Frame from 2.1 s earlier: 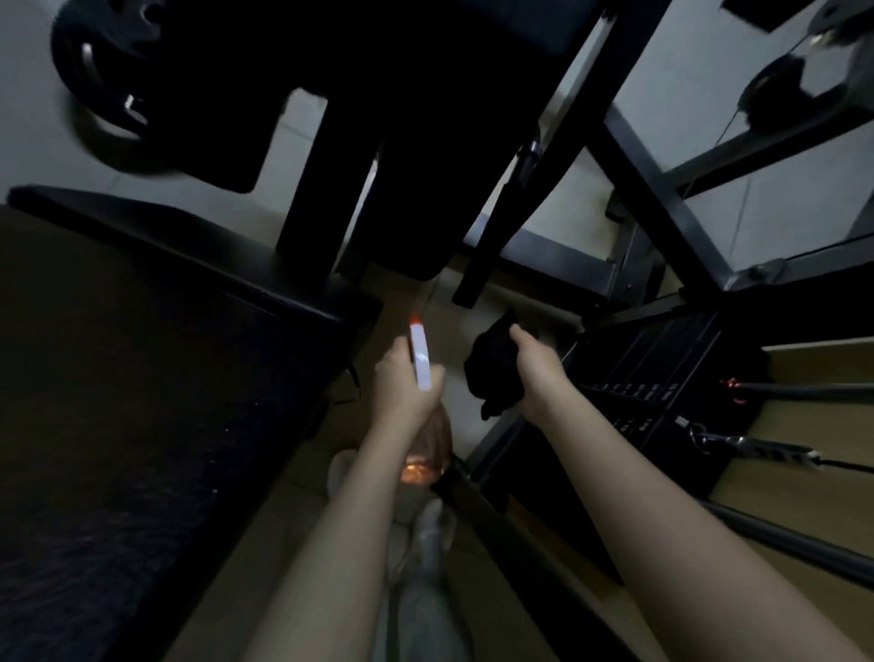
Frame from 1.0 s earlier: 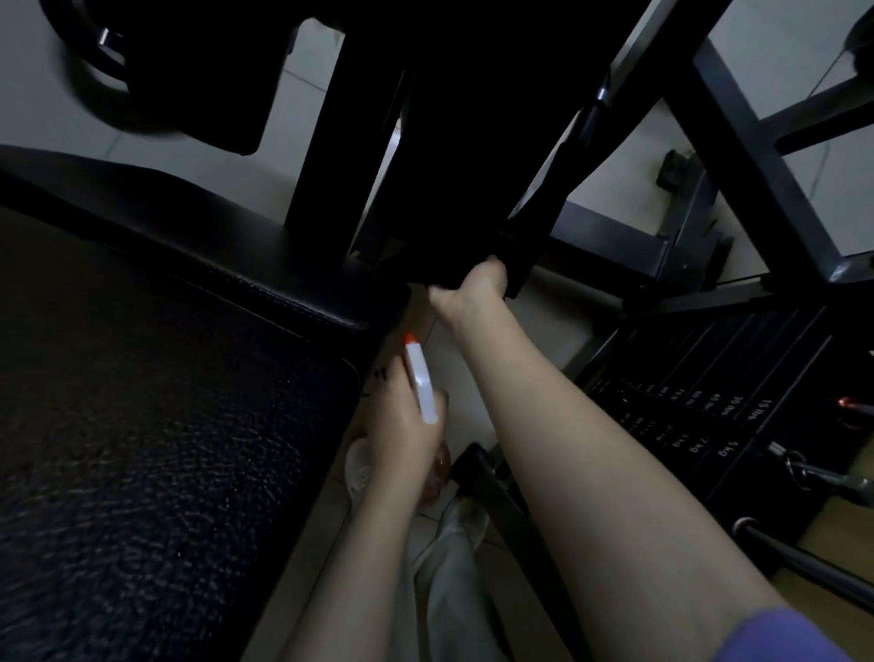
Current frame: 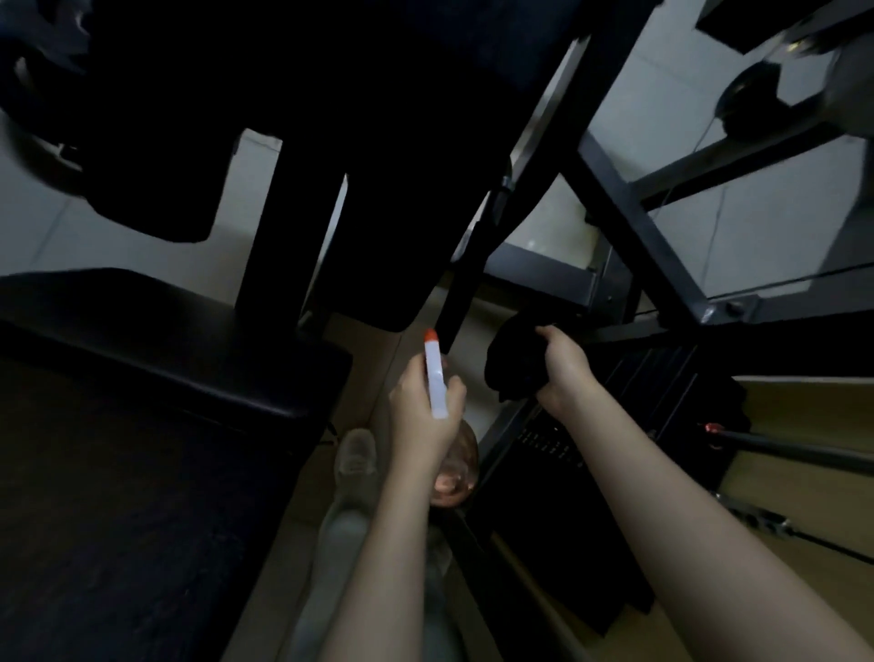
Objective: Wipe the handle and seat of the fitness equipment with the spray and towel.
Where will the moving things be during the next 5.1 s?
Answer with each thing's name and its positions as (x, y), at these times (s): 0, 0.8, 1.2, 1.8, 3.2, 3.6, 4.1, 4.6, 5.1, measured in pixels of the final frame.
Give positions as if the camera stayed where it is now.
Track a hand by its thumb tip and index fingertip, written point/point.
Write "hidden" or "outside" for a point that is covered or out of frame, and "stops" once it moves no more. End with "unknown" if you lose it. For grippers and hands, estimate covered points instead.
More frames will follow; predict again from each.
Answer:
clear pink spray bottle with white and red trigger: (445, 430) (457, 369) (440, 396) (432, 424) (420, 410) (425, 412) (420, 405) (416, 412) (408, 406)
dark towel: (516, 358) (517, 328) (509, 324) (498, 330) (479, 248) (489, 241) (467, 273) (463, 277) (456, 302)
left hand: (452, 376)/(443, 369) (476, 312)/(481, 308) (465, 342)/(468, 333) (445, 380)/(440, 389) (429, 363)/(422, 346) (433, 368)/(425, 336) (429, 357)/(421, 337) (422, 364)/(416, 352) (410, 362)/(408, 360)
right hand: (532, 330)/(525, 335) (533, 301)/(528, 308) (526, 299)/(523, 301) (514, 303)/(512, 298) (460, 285)/(471, 237) (477, 246)/(502, 233) (472, 304)/(489, 255) (454, 289)/(462, 263) (467, 299)/(469, 291)

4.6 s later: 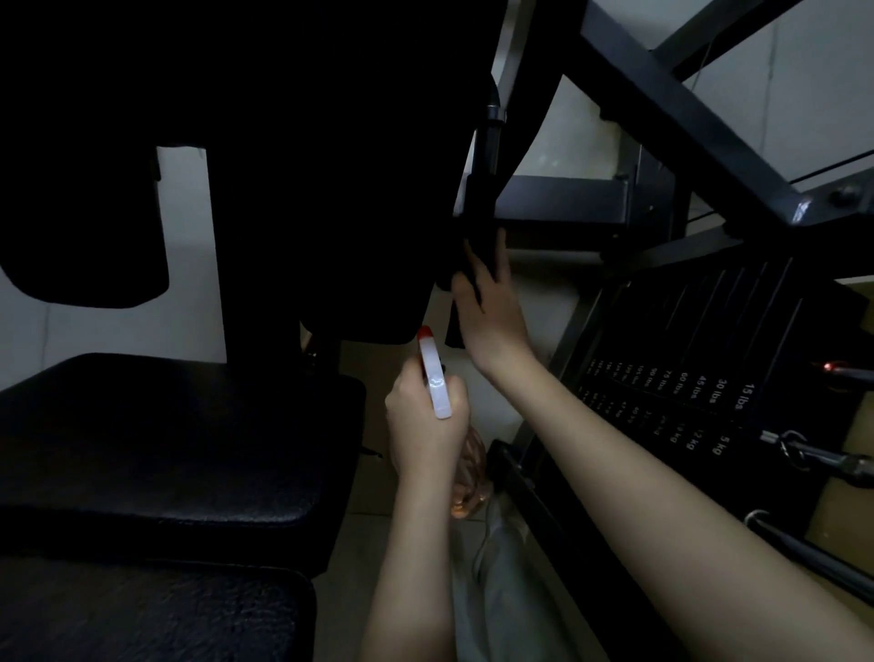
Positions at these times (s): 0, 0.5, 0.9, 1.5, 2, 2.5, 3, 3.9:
clear pink spray bottle with white and red trigger: (451, 430) (441, 425) (443, 427) (435, 428) (442, 426) stops
dark towel: (467, 252) (467, 282) (455, 334) (470, 343) (477, 237) (477, 203) (459, 305) (464, 309)
left hand: (444, 374)/(435, 357) (429, 374)/(427, 371) (432, 365)/(421, 354) (419, 376)/(417, 374) (427, 369)/(413, 346) (430, 369)/(424, 359) (422, 357)/(414, 347) (427, 364)/(427, 368)
right hand: (459, 272)/(462, 234) (479, 276)/(479, 262) (463, 314)/(449, 324) (459, 335)/(456, 342) (475, 249)/(483, 243) (477, 255)/(462, 207) (469, 343)/(461, 332) (487, 303)/(470, 302)

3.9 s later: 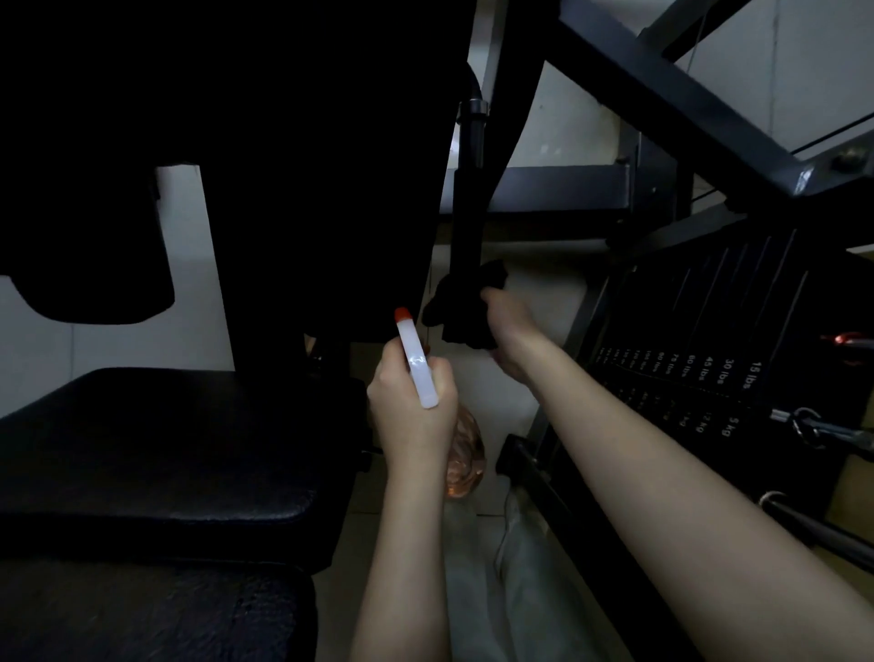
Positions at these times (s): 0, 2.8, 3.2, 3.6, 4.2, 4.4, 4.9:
dark towel: (462, 303) outside outside hidden hidden outside outside
right hand: (484, 295)/(468, 296) outside unknown

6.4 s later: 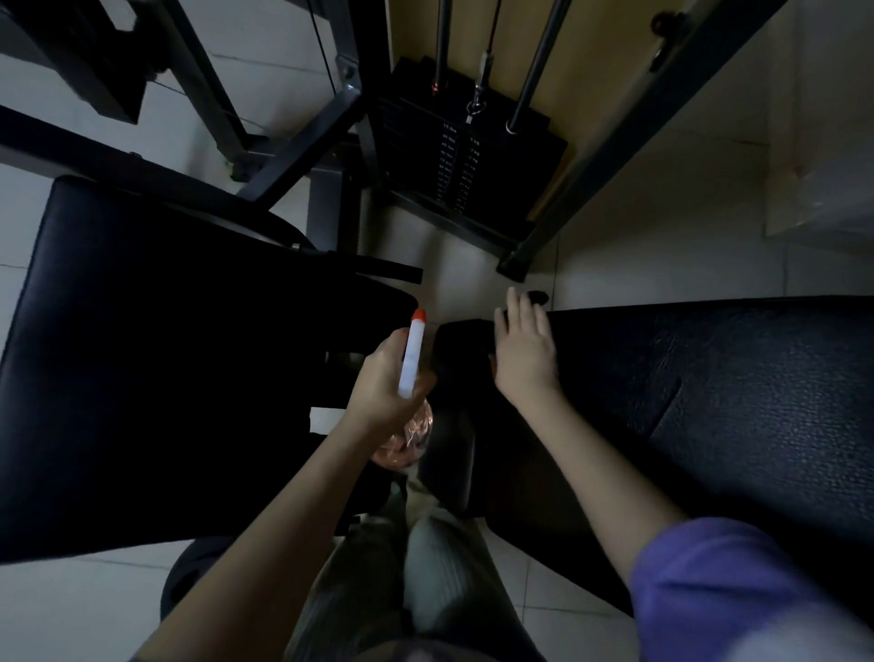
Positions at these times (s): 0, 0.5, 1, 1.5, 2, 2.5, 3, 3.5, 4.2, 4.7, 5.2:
clear pink spray bottle with white and red trigger: (406, 407) (391, 428) (380, 450) (388, 481) (398, 505) (381, 557) (364, 571) (285, 598) outside outside hidden
dark towel: (529, 303) (540, 307) (523, 376) (494, 459) (500, 471) (515, 494) (512, 505) (480, 507) outside outside hidden
left hand: (428, 366)/(424, 357) (407, 385)/(405, 360) (398, 411)/(394, 379) (410, 445)/(408, 415) (424, 478)/(422, 436) (414, 521)/(414, 487) (400, 533)/(404, 500) (317, 556)/(322, 510) outside unknown
right hand: (491, 346)/(499, 295) (508, 348)/(524, 292) (501, 410)/(506, 360) (476, 492)/(474, 448) (480, 505)/(485, 469) (495, 549)/(506, 489) (514, 554)/(509, 507) (463, 509)/(489, 464) outside unknown

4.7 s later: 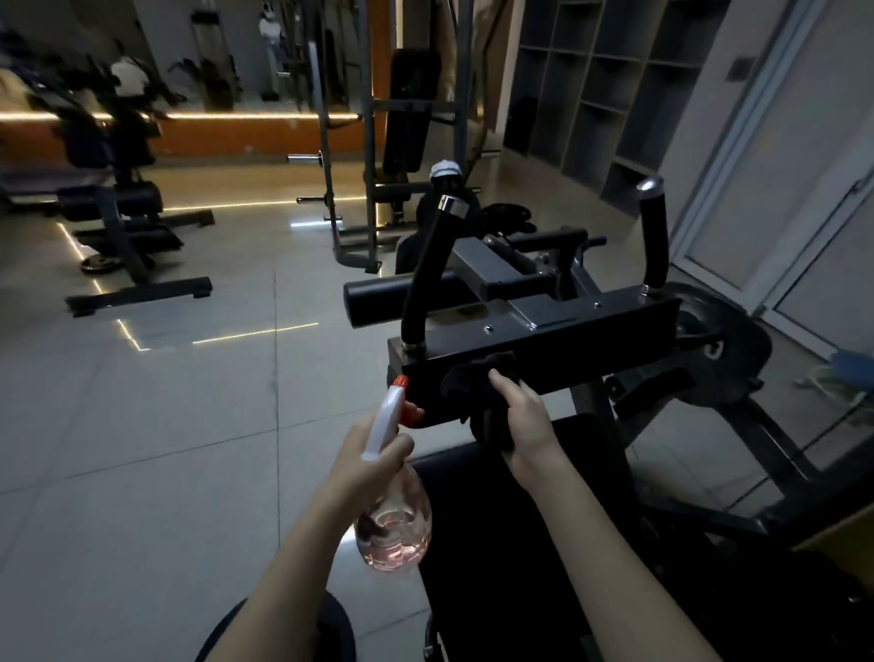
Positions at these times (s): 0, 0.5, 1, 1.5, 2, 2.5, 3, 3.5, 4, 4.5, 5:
clear pink spray bottle with white and red trigger: (391, 494) (328, 424) (307, 398) (315, 362) (321, 334) (322, 329) (322, 346) (317, 353) (299, 360) (303, 371) (302, 394)
dark towel: (478, 397) (452, 329) (445, 326) (443, 323) (447, 323) (480, 276) (459, 269) (436, 251) (445, 222) (416, 293) (430, 339)
left hand: (416, 439)/(426, 408) (384, 361)/(384, 353) (364, 349)/(374, 340) (374, 318)/(361, 306) (371, 291)/(389, 286) (370, 280)/(387, 283) (368, 295)/(383, 297) (368, 306)/(375, 303) (362, 312)/(346, 300) (350, 320)/(361, 321) (346, 335)/(355, 335)
right hand: (486, 371)/(474, 373) (453, 306)/(451, 306) (442, 314)/(433, 307) (440, 313)/(432, 307) (443, 314)/(441, 310) (487, 245)/(488, 261) (451, 268)/(483, 228) (420, 279)/(436, 234) (430, 256)/(425, 237) (402, 319)/(398, 309) (433, 333)/(431, 325)

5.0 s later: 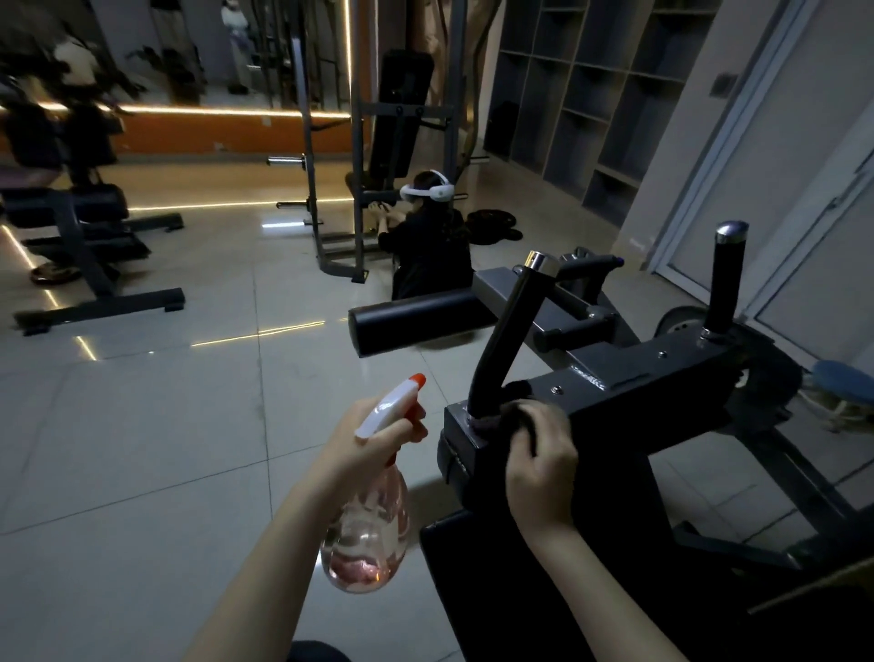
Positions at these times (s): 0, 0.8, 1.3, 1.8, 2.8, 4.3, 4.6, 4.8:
clear pink spray bottle with white and red trigger: (369, 505) (395, 445) (392, 370) (394, 387) (388, 385) (378, 398) (373, 397) (367, 393)
dark towel: (516, 423) (488, 397) (487, 390) (493, 383) (498, 368) (513, 409) (486, 432) (446, 389)
left hand: (419, 425)/(424, 418) (436, 379)/(445, 378) (442, 349)/(464, 351) (438, 357)/(470, 353) (436, 360)/(460, 359) (426, 373)/(450, 375) (418, 373)/(443, 375) (414, 368)/(438, 368)
right hand: (523, 418)/(512, 402) (488, 400)/(478, 394) (492, 373)/(493, 390) (463, 367)/(524, 376) (513, 362)/(495, 366) (496, 393)/(514, 398) (473, 415)/(510, 418) (441, 406)/(455, 375)

